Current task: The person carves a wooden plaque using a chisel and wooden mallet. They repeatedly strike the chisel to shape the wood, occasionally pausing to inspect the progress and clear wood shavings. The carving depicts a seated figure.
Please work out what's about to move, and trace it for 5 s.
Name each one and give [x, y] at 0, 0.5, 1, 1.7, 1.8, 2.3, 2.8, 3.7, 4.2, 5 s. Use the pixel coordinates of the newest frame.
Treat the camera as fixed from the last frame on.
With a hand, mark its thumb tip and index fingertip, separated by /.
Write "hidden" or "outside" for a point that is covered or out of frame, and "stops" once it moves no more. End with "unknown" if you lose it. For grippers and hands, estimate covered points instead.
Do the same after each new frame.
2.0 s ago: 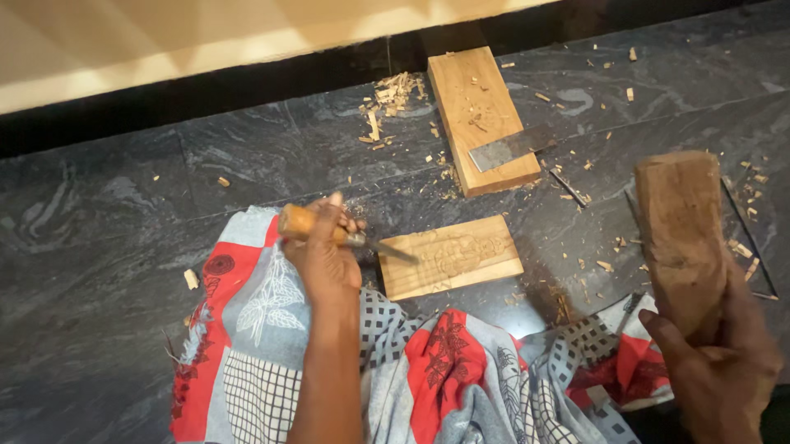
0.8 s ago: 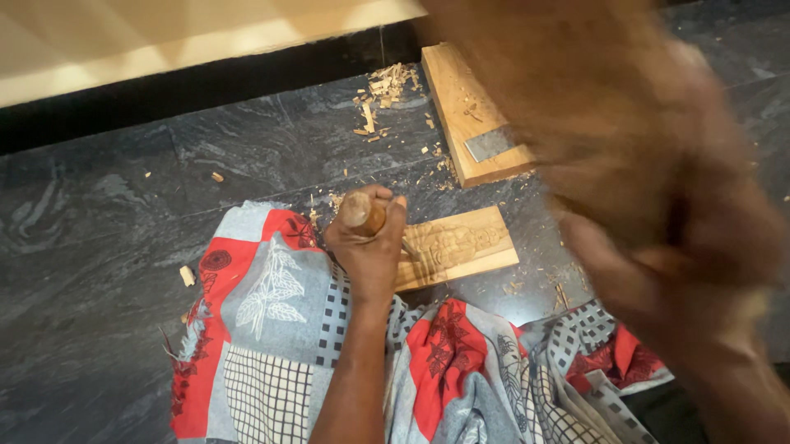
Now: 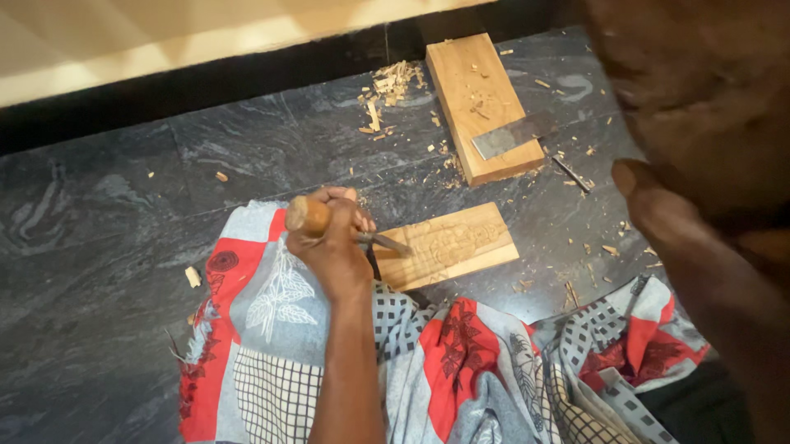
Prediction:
chisel with wooden handle: [346, 229] [358, 230] [360, 213] [372, 221] [369, 223] [353, 232] [357, 223] [371, 220] [376, 211] [377, 229]
wooden block mallet: [710, 123] [702, 124] [578, 98] [358, 87] [351, 118] [381, 150] [425, 108] [412, 91] [386, 170] [434, 110]
left hand: [347, 199]/[344, 194] [366, 197]/[362, 198] [370, 186]/[366, 184] [398, 200]/[390, 200] [398, 205]/[389, 204] [343, 198]/[341, 199] [363, 186]/[357, 190] [384, 181]/[379, 187] [406, 188]/[393, 214] [393, 193]/[386, 196]
right hand: [570, 192]/[630, 59] [559, 199]/[616, 56] [541, 183]/outside [486, 172]/[479, 29] [470, 189]/[416, 83] [472, 204]/[424, 120] [535, 181]/[526, 70] [528, 181]/[528, 57] [472, 193]/[409, 148] [541, 199]/[532, 93]

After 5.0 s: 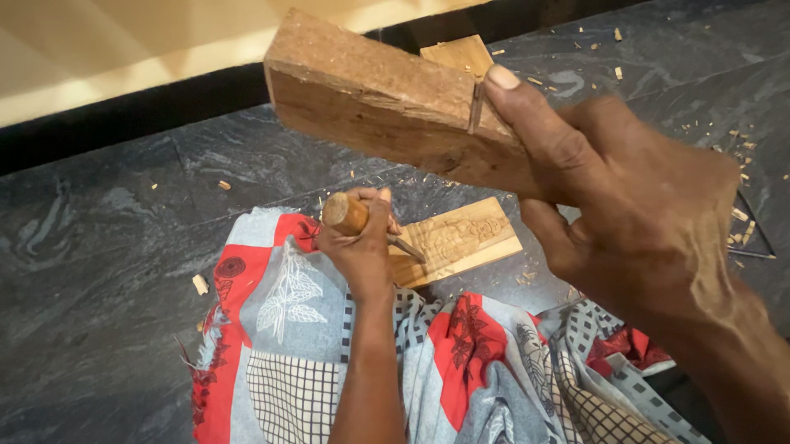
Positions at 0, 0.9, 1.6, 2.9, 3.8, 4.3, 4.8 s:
chisel with wooden handle: [369, 229] [372, 230] [373, 235] [364, 240] [388, 239] [388, 246] hidden
wooden block mallet: [413, 111] [325, 150] [396, 106] [421, 176] [422, 107] [466, 108] [422, 226]
left hand: [383, 194]/[376, 196] [398, 210]/[385, 211] [389, 202]/[383, 202] [325, 203]/[328, 207] [412, 220]/[404, 221] [404, 214]/[395, 215] [415, 240]/[381, 224]
right hand: [524, 194]/[506, 92] [439, 185]/[393, 124] [515, 183]/[495, 79] [506, 227]/[488, 150] [556, 200]/[591, 97] [574, 195]/[593, 78] [514, 236]/[451, 194]

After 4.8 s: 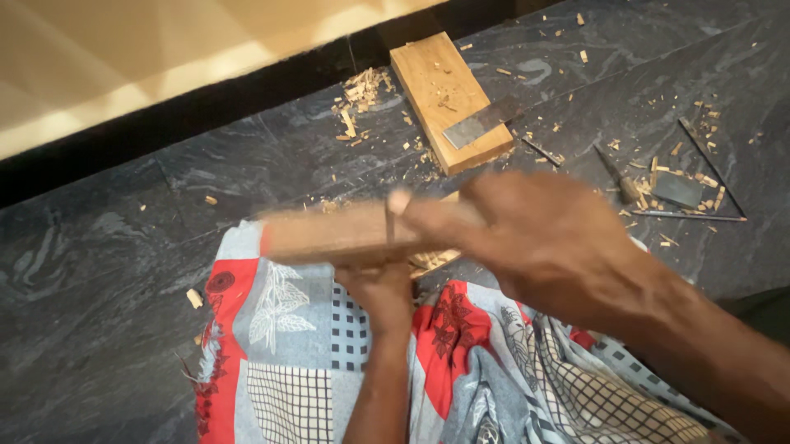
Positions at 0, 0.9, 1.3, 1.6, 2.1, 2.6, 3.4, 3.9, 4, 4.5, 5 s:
chisel with wooden handle: hidden hidden [376, 248] [377, 194] [383, 213] [422, 212] [450, 211] [461, 224] [456, 225] [436, 231] [404, 180]
wooden block mallet: [377, 231] [375, 224] [559, 190] [550, 256] [550, 253] [550, 257] [594, 191] [622, 161] [485, 221] [493, 190] [560, 230]
left hand: [387, 242]/[352, 229] [415, 237]/[394, 228] [335, 213]/[349, 215] [370, 142]/[358, 144] [393, 176]/[376, 168] [444, 196]/[440, 176] [490, 203]/[480, 204] [488, 221]/[484, 214] [486, 230]/[472, 206] [469, 225]/[462, 222] [411, 123]/[397, 98]
right hand: [469, 232]/[399, 198] [477, 247]/[417, 202] [563, 257]/[593, 186] [547, 296]/[547, 272] [545, 288]/[544, 268] [545, 277]/[545, 273] [581, 271]/[613, 224] [608, 268]/[698, 176] [563, 273]/[543, 208] [554, 251]/[567, 177] [564, 290]/[583, 232]

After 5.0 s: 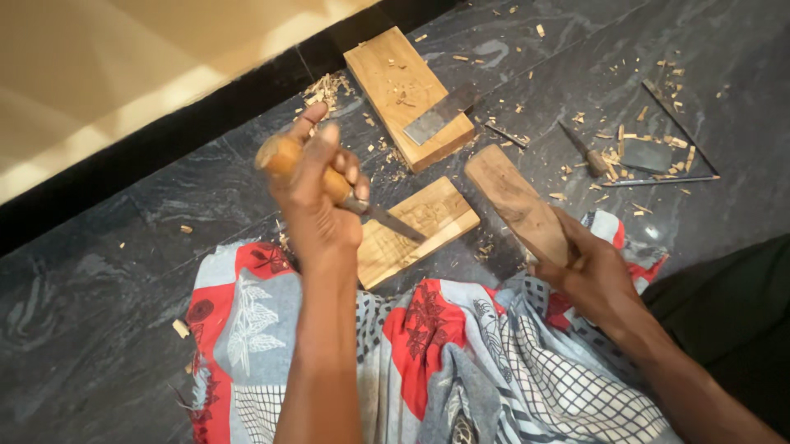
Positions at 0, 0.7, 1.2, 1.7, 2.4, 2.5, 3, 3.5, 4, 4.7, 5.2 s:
chisel with wooden handle: [339, 192] [375, 208] [379, 197] [398, 204] [326, 215] [329, 221] [339, 216] [350, 214] [348, 210] [372, 202] [379, 210]
wooden block mallet: [523, 212] [526, 204] [547, 90] [406, 157] [554, 225] [553, 224] [548, 218] [546, 220] [546, 218] [524, 175] [412, 177]
left hand: [332, 136]/[318, 111] [406, 173]/[401, 173] [406, 183]/[402, 179] [426, 190]/[415, 183] [318, 171]/[300, 172] [322, 173]/[307, 175] [342, 173]/[342, 174] [354, 177]/[355, 167] [355, 171]/[355, 169] [398, 172]/[392, 172] [411, 191]/[399, 183]
right hand: [534, 272]/[546, 210] [540, 263]/[553, 203] [534, 172]/[583, 79] [489, 197]/[454, 125] [545, 257]/[545, 241] [547, 258]/[546, 240] [542, 254]/[541, 230] [541, 254]/[539, 233] [541, 255]/[544, 233] [529, 253]/[564, 177] [495, 220]/[462, 153]

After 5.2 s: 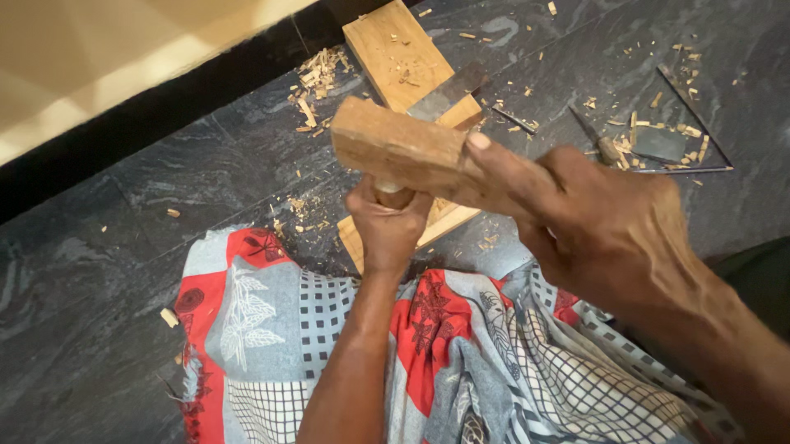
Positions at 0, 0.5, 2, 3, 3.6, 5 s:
chisel with wooden handle: [394, 197] [381, 196] [355, 201] [353, 201] [338, 216] [356, 209]
wooden block mallet: [438, 163] [409, 124] [547, 167] [533, 156] [436, 74] [358, 168]
left hand: [428, 178]/[417, 169] [410, 188]/[403, 191] [363, 153]/[358, 147] [362, 155]/[360, 152] [337, 176]/[331, 165] [389, 185]/[379, 190]
right hand: [523, 213]/[499, 138] [502, 205]/[473, 118] [555, 238]/[594, 151] [545, 240]/[587, 144] [487, 167]/[505, 35] [443, 182]/[375, 142]

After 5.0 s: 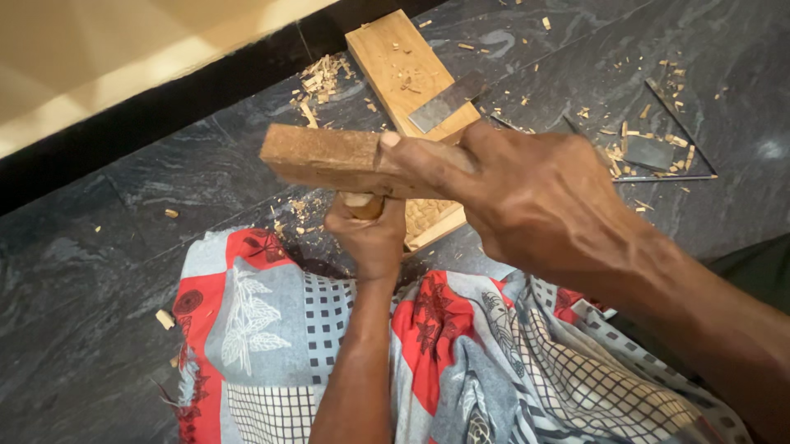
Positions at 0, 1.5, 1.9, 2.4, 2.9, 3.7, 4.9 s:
chisel with wooden handle: [364, 207] [398, 199] [350, 194] [391, 187] [389, 184] [378, 184] [386, 166]
wooden block mallet: [377, 164] [438, 155] [544, 232] [539, 227] [537, 224] [534, 220] [420, 50]
left hand: [398, 184]/[387, 189] [424, 190]/[417, 184] [352, 162]/[330, 144] [409, 145]/[402, 142] [409, 147]/[405, 146] [395, 145]/[394, 145] [405, 145]/[401, 139]
right hand: [459, 180]/[396, 138] [513, 208]/[486, 134] [543, 271]/[547, 234] [540, 269]/[545, 228] [540, 270]/[550, 222] [538, 270]/[555, 219] [492, 119]/[449, 24]

